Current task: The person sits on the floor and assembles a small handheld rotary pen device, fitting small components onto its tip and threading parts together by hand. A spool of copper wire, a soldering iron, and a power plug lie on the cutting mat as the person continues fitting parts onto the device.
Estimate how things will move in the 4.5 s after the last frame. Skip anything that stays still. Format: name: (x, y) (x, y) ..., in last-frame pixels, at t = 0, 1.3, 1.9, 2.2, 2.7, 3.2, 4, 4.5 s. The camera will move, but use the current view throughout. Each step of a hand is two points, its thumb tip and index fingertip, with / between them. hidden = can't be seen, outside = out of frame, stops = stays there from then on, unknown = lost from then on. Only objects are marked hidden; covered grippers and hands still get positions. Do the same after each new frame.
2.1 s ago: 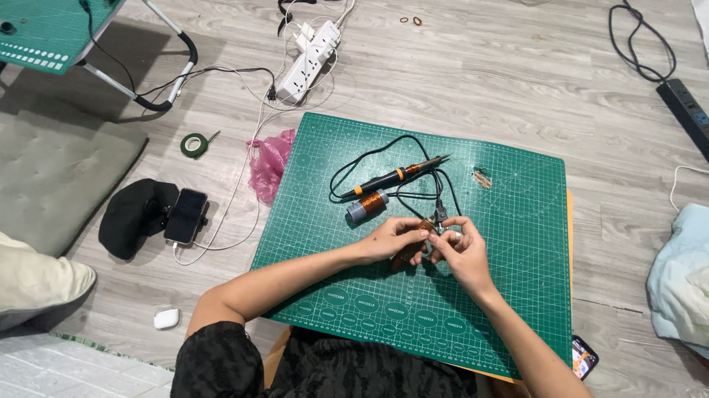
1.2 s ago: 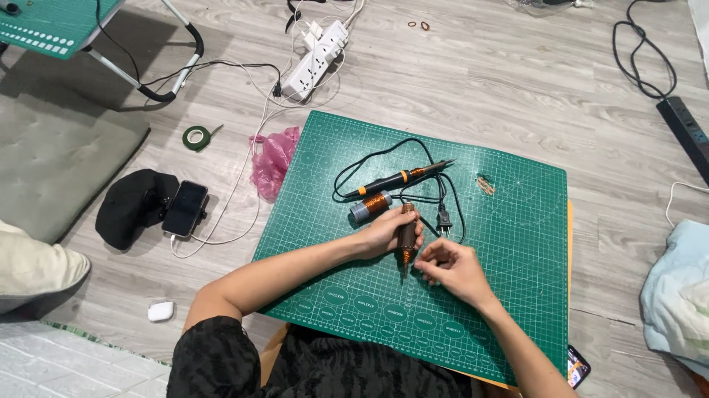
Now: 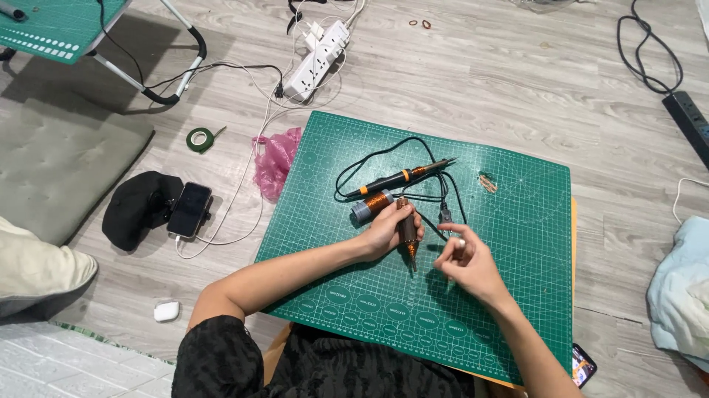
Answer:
right hand: (438, 267)/(439, 225) (422, 258)/(423, 254) (421, 259)/(421, 259) (416, 254)/(419, 254) (424, 259)/(428, 264) (436, 256)/(438, 258) (456, 240)/(463, 244) (434, 249)/(434, 244)

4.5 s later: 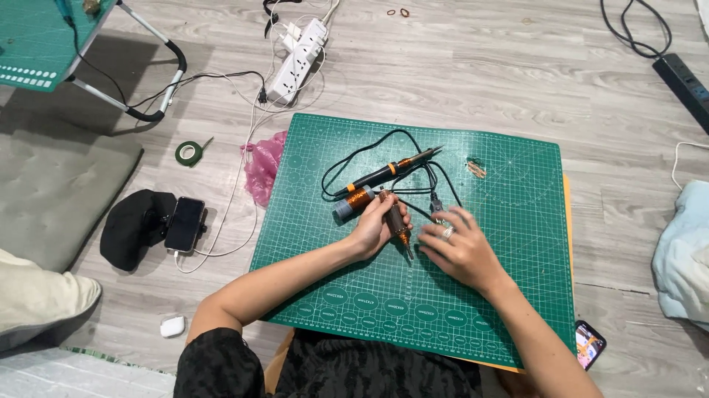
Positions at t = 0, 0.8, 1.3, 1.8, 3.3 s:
right hand: (422, 242)/(421, 237) (410, 272)/(412, 275) (436, 244)/(433, 242) (417, 255)/(420, 257) (416, 260)/(420, 264)

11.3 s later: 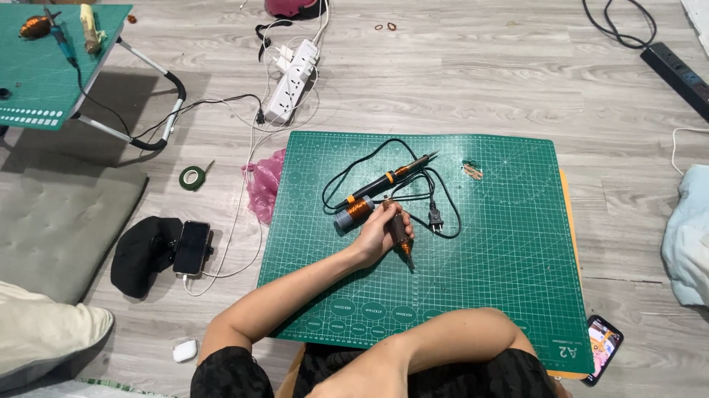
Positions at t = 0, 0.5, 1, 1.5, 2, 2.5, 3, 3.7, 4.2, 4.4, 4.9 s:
brown pen device with copper coil: (398, 232) (400, 231) (400, 232) (401, 237) (404, 244) (404, 246) (413, 250) (426, 257) (424, 253) (422, 241) (423, 229)
left hand: (391, 203)/(396, 206) (391, 201)/(398, 206) (395, 204)/(401, 208) (400, 205)/(407, 211) (411, 218)/(418, 219) (414, 221)/(421, 224) (424, 260)/(435, 222) (423, 267)/(442, 246) (427, 266)/(438, 236) (428, 251)/(433, 229) (422, 237)/(428, 214)

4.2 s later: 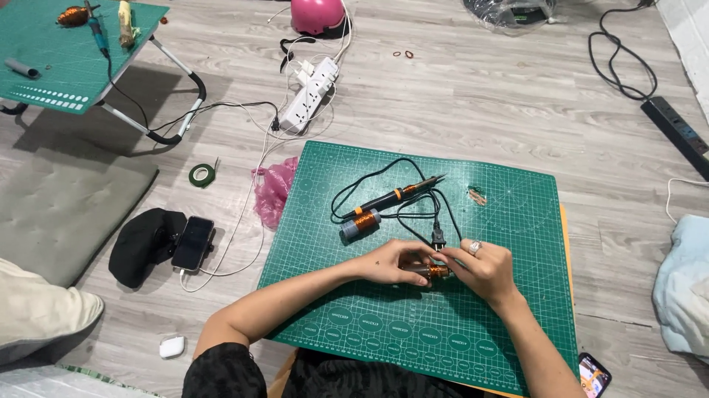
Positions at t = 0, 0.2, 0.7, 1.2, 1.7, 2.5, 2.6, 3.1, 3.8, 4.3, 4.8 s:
brown pen device with copper coil: (424, 271) (423, 258) (425, 247) (430, 272) (429, 271) (426, 251) (427, 258) (429, 278) (426, 276) (424, 269) (424, 249)
left hand: (426, 284)/(439, 256) (428, 269)/(434, 248) (424, 254)/(431, 233) (423, 278)/(440, 246) (430, 282)/(439, 261) (425, 259)/(431, 242) (425, 264)/(434, 245) (427, 285)/(443, 253) (423, 283)/(442, 265) (425, 280)/(434, 260) (428, 256)/(430, 238)
right hand: (444, 252)/(448, 254) (443, 252)/(446, 255) (451, 254)/(441, 252) (448, 255)/(448, 253) (441, 258)/(442, 258) (449, 255)/(443, 252) (449, 254)/(444, 250) (445, 252)/(444, 252) (448, 254)/(441, 230) (442, 263)/(436, 223) (442, 254)/(439, 244)

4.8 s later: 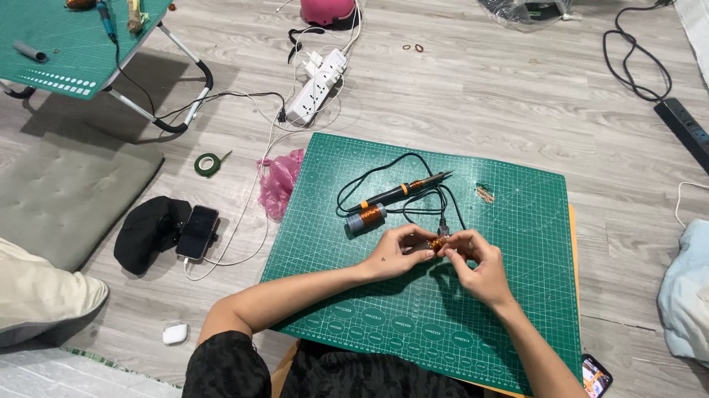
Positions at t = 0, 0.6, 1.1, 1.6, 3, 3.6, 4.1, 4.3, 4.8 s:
right hand: (447, 251)/(445, 241) (451, 251)/(451, 247) (455, 253)/(454, 248) (453, 247)/(450, 242) (452, 242)/(447, 239) (454, 240)/(447, 234) (444, 254)/(439, 241) (457, 245)/(452, 231) (462, 232)/(458, 225)

